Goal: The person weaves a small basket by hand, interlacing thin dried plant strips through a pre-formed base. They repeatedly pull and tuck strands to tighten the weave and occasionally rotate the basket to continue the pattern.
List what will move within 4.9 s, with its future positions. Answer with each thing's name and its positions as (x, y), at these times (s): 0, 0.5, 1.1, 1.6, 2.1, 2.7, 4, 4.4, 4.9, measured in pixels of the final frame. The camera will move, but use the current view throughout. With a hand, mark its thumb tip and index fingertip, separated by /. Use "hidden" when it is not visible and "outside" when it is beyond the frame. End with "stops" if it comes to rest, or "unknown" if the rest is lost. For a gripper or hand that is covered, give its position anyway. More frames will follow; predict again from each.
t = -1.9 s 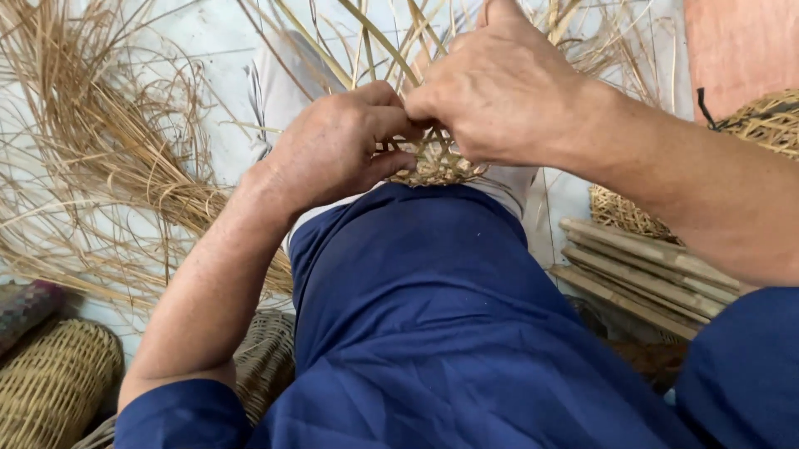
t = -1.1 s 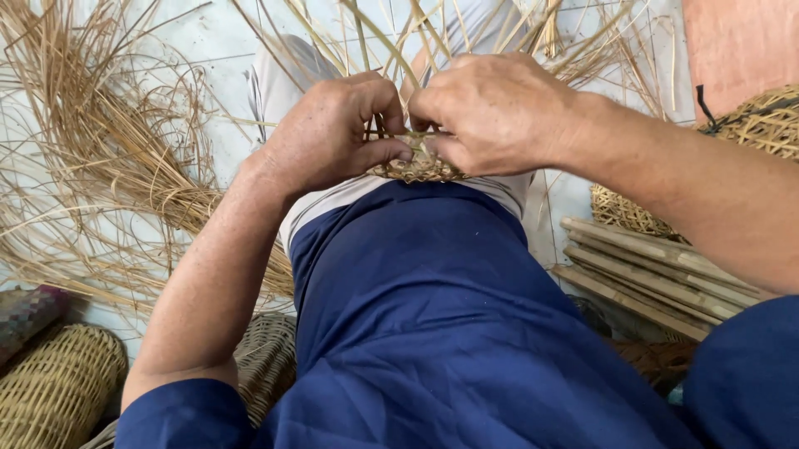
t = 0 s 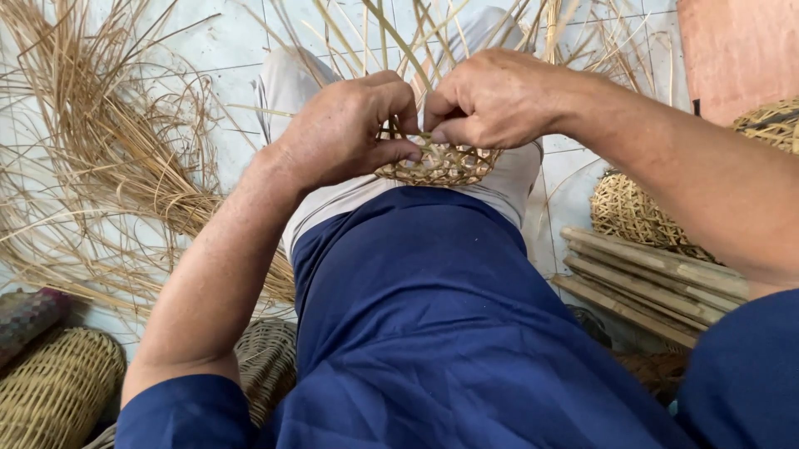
small unfinished woven basket: (436, 155) (428, 151) (432, 152) (433, 149) (431, 148) (451, 152) (454, 151) stops
left hand: (414, 156)/(399, 130) (358, 150)/(364, 118) (403, 99)/(360, 110) (415, 103)/(401, 84) (350, 40)/(346, 57) (329, 36)/(283, 41) (446, 161)/(431, 106) (447, 164)/(430, 114) (450, 165)/(428, 105)
right hand: (446, 135)/(454, 145) (442, 127)/(443, 143) (430, 136)/(431, 148) (423, 133)/(430, 142) (426, 129)/(424, 137) (436, 139)/(433, 144) (492, 112)/(491, 125) (477, 155)/(485, 127) (472, 155)/(487, 132)

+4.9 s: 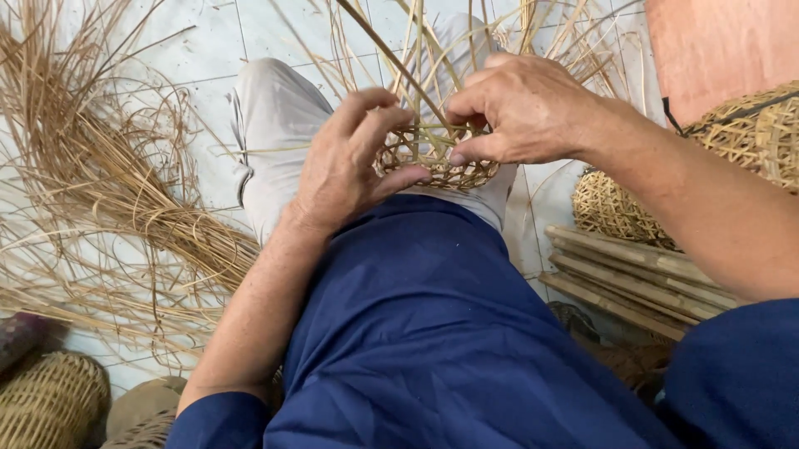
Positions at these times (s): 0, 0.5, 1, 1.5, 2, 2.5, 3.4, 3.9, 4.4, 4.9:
small unfinished woven basket: (437, 153) (430, 151) (439, 161) (444, 159) (446, 160) (448, 159) (451, 156) (455, 160) (455, 164) (462, 166)
left hand: (434, 172)/(410, 114) (429, 166)/(402, 115) (423, 176)/(418, 131) (436, 168)/(421, 132) (429, 169)/(425, 143) (428, 173)/(421, 141) (428, 172)/(423, 139) (435, 173)/(428, 140) (433, 183)/(425, 143) (432, 189)/(421, 150)
right hand: (455, 161)/(468, 138) (445, 153)/(449, 104) (459, 154)/(454, 148) (456, 153)/(461, 150) (456, 153)/(457, 152) (468, 146)/(451, 123) (440, 94)/(463, 63) (457, 104)/(441, 94) (476, 124)/(466, 128) (479, 130)/(474, 158)

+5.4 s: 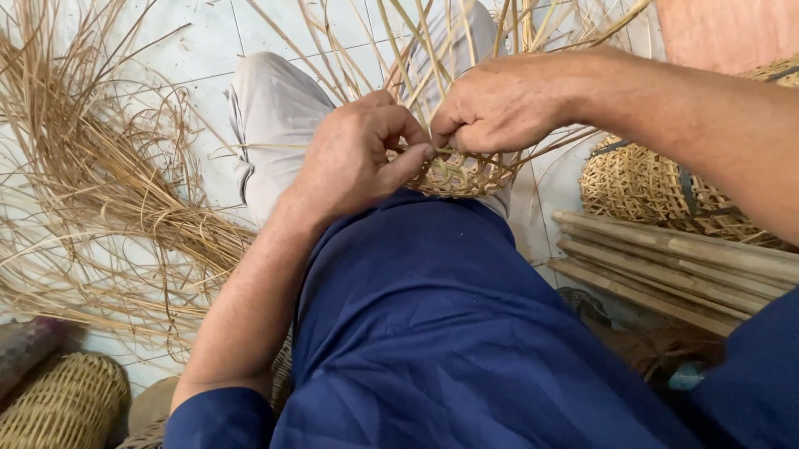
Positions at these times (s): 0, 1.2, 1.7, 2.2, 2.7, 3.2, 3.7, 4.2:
left hand: (422, 151)/(412, 151) (423, 144)/(400, 146) (414, 147)/(393, 154) (384, 174)/(373, 170) (429, 136)/(407, 124) (395, 96)/(354, 92) (301, 230)/(265, 232) outside
right hand: (477, 138)/(470, 161) (460, 137)/(460, 155) (454, 151)/(447, 164) (453, 153)/(458, 169) (448, 160)/(453, 171) (440, 157)/(437, 165) (445, 152)/(462, 173) (464, 145)/(478, 162)

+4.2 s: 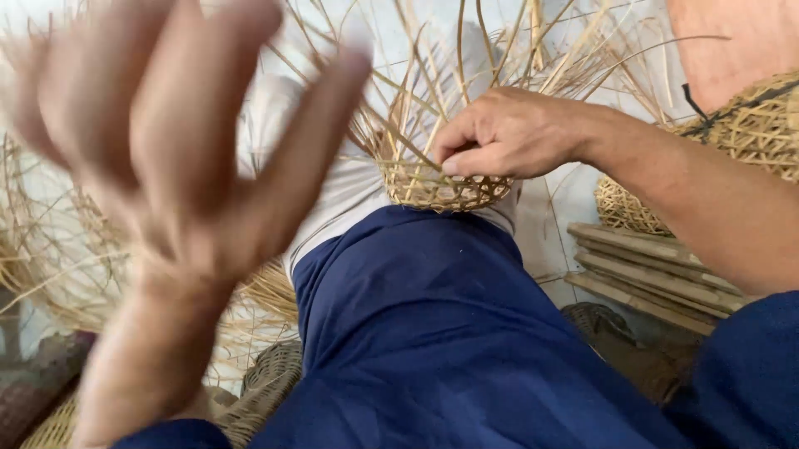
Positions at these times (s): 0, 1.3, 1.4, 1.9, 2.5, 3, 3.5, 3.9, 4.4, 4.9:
small unfinished woven basket: (446, 178) (442, 172) (437, 170) (430, 170) (429, 172) (433, 174) (439, 165) (443, 159) (438, 163) (440, 166)
left hand: (348, 26)/(349, 24) (418, 171)/(409, 161) (416, 168)/(407, 158) (415, 172)/(410, 155) (414, 176)/(400, 157) (426, 175)/(410, 165) (423, 170)/(426, 144) (423, 166)/(423, 142) (426, 156)/(422, 135) (427, 167)/(423, 145)
right hand: (458, 165)/(472, 181) (458, 143)/(454, 142) (455, 132)/(445, 125) (448, 170)/(446, 152) (447, 170)/(436, 127) (422, 146)/(422, 106) (430, 110)/(427, 76) (526, 112)/outside (456, 148)/(447, 127) (460, 142)/(449, 125)

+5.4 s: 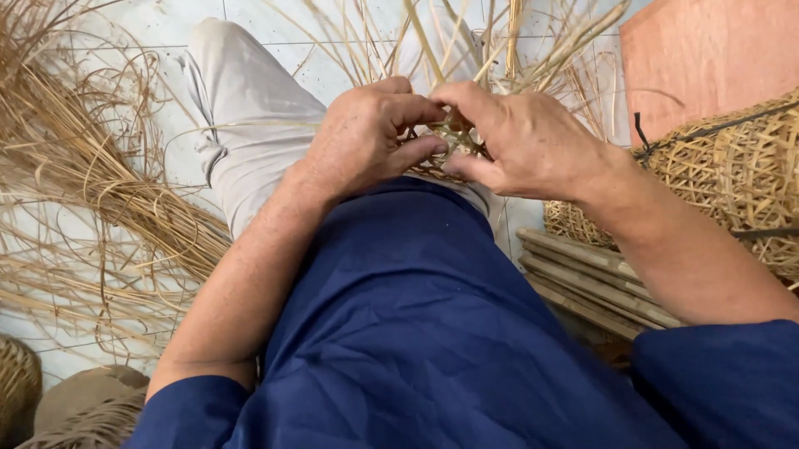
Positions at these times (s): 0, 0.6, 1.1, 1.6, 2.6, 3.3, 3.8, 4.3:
left hand: (435, 149)/(437, 119) (440, 151)/(418, 110) (441, 153)/(418, 124) (427, 141)/(423, 128) (399, 148)/(378, 129) (430, 97)/(425, 99) (442, 125)/(399, 115) (389, 121)/(385, 119)
right hand: (461, 156)/(445, 100) (454, 168)/(458, 119) (464, 130)/(452, 130) (466, 160)/(459, 148) (464, 143)/(457, 152) (448, 153)/(440, 163) (450, 160)/(438, 162) (442, 155)/(431, 159)

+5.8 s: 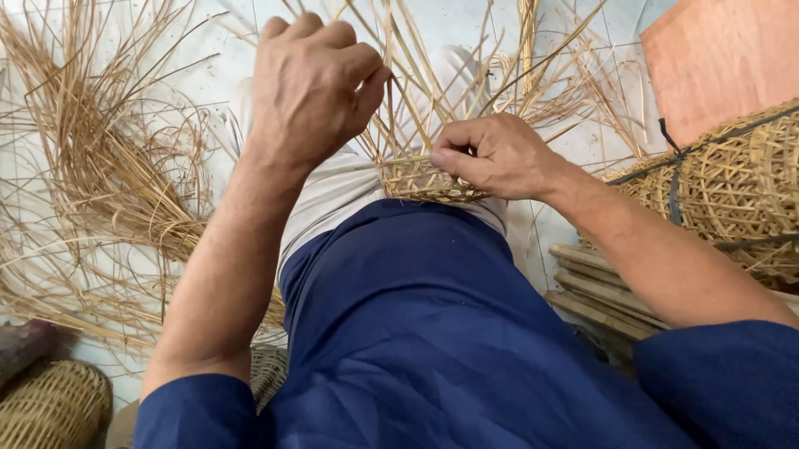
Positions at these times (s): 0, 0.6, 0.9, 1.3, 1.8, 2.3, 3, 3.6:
left hand: (380, 56)/(364, 64) (408, 149)/(412, 140) (433, 149)/(414, 127) (421, 156)/(404, 162) (414, 175)/(428, 147) (422, 177)/(435, 158) (424, 182)/(426, 165) (433, 189)/(426, 128)
right hand: (436, 160)/(445, 175) (429, 172)/(429, 179) (427, 173)/(417, 182) (432, 171)/(432, 181) (433, 170)/(429, 173) (443, 176)/(448, 185) (449, 172)/(447, 180) (460, 184)/(446, 134)

